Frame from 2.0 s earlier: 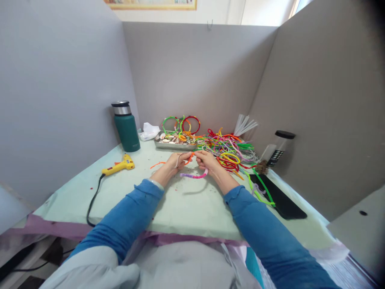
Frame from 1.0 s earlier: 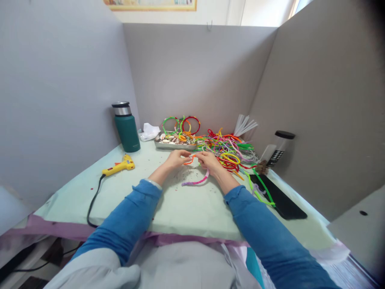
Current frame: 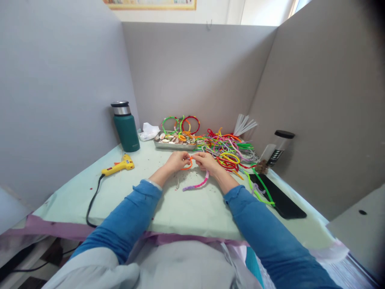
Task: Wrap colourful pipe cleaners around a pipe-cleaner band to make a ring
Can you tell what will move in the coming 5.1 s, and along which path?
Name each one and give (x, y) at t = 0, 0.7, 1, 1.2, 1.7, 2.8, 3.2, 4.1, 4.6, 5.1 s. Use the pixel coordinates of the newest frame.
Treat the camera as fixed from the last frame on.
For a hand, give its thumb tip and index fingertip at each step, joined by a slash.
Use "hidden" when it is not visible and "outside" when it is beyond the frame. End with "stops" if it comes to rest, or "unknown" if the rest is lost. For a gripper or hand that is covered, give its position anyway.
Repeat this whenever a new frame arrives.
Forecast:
orange pipe cleaner: (189, 166) (192, 172) (184, 168) (183, 168) (180, 166) (185, 145) (184, 148) (189, 156) (186, 161) (186, 161)
left hand: (189, 162)/(190, 161) (191, 160)/(189, 161) (193, 158)/(190, 163) (193, 158)/(190, 163) (188, 155)/(190, 161) (188, 148)/(190, 149) (188, 156)/(193, 154) (192, 156)/(190, 157) (193, 155)/(190, 161) (192, 159)/(191, 159)

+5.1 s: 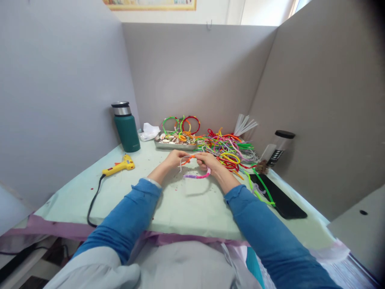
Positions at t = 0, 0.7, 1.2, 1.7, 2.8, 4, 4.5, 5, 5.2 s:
white band wrapped in pink and purple pipe cleaners: (207, 174) (210, 176) (213, 172) (215, 176) (220, 181) (206, 171) (203, 173) (206, 170) (208, 170)
orange pipe cleaner: (186, 161) (177, 170) (177, 169) (176, 175) (200, 176) (179, 155) (177, 156) (179, 154) (186, 153)
left hand: (192, 159)/(192, 159) (191, 160)/(190, 159) (190, 159)/(193, 157) (190, 161)/(194, 158) (192, 167)/(197, 164) (190, 156)/(190, 157) (190, 155)/(187, 154) (193, 156)/(192, 152) (196, 161)/(194, 152)
right hand: (194, 156)/(196, 157) (194, 158)/(196, 159) (195, 159)/(197, 159) (196, 160)/(198, 161) (196, 163)/(198, 165) (191, 157)/(193, 160) (190, 157)/(192, 161) (192, 156)/(193, 159) (193, 156)/(195, 159)

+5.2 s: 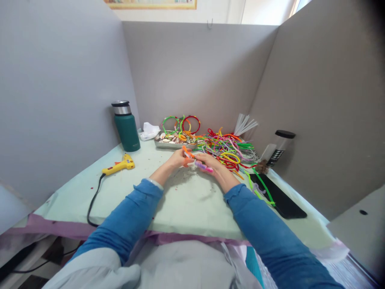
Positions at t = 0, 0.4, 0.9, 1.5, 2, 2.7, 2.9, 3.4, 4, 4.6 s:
white band wrapped in pink and purple pipe cleaners: (208, 169) (210, 174) (211, 172) (210, 173) (207, 175) (206, 175) (206, 177) (206, 180) stops
orange pipe cleaner: (186, 153) (188, 150) (192, 154) (188, 155) (187, 158) (187, 160) (187, 162) (188, 167) (185, 170) (180, 166)
left hand: (196, 161)/(194, 151) (190, 154)/(191, 147) (190, 157)/(195, 151) (192, 156)/(190, 156) (194, 155)/(190, 160) (189, 152)/(193, 157) (191, 157)/(190, 160) (188, 162)/(189, 162) stops

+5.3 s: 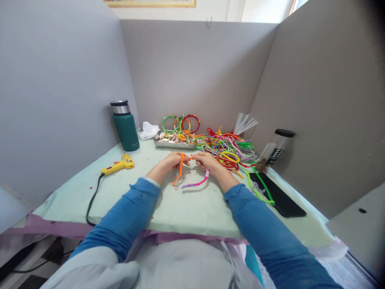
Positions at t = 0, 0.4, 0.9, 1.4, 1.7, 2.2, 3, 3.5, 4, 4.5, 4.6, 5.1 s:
orange pipe cleaner: (181, 166) (180, 164) (177, 158) (175, 150) (175, 151) (175, 151) (175, 152) (174, 152) (174, 153) (173, 151) (173, 151) (174, 157)
left hand: (192, 160)/(189, 162) (191, 158)/(185, 161) (191, 158)/(186, 159) (188, 158)/(186, 160) (188, 160)/(186, 161) (187, 159)/(188, 159) (189, 158)/(187, 160) (187, 156)/(188, 156) stops

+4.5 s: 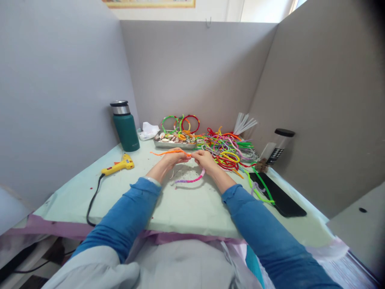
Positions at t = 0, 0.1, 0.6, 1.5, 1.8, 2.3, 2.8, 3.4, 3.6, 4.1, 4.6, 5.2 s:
orange pipe cleaner: (173, 151) (173, 151) (174, 157) (172, 150) (180, 144) (177, 145) (180, 153) (186, 160) (186, 160) (187, 164) (187, 165) (186, 170)
left hand: (190, 156)/(186, 155) (189, 156)/(185, 154) (189, 157)/(186, 156) (187, 155)/(185, 154) (189, 150)/(187, 152) (191, 154)/(191, 152) (189, 153)/(188, 156) (194, 155)/(193, 158) (190, 152)/(189, 151) (191, 157)/(192, 155) stops

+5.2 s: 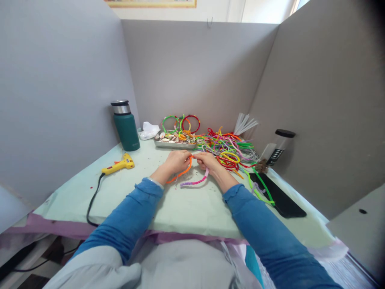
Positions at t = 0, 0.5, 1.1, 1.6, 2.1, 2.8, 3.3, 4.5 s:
orange pipe cleaner: (186, 170) (181, 165) (174, 153) (182, 144) (178, 146) (189, 156) (187, 160) (179, 157)
left hand: (188, 159)/(191, 158) (190, 157)/(187, 160) (190, 158)/(190, 160) (190, 148)/(189, 152) (192, 153)/(192, 151) (193, 151)/(191, 158) (190, 155)/(191, 150) (191, 151)/(190, 156)

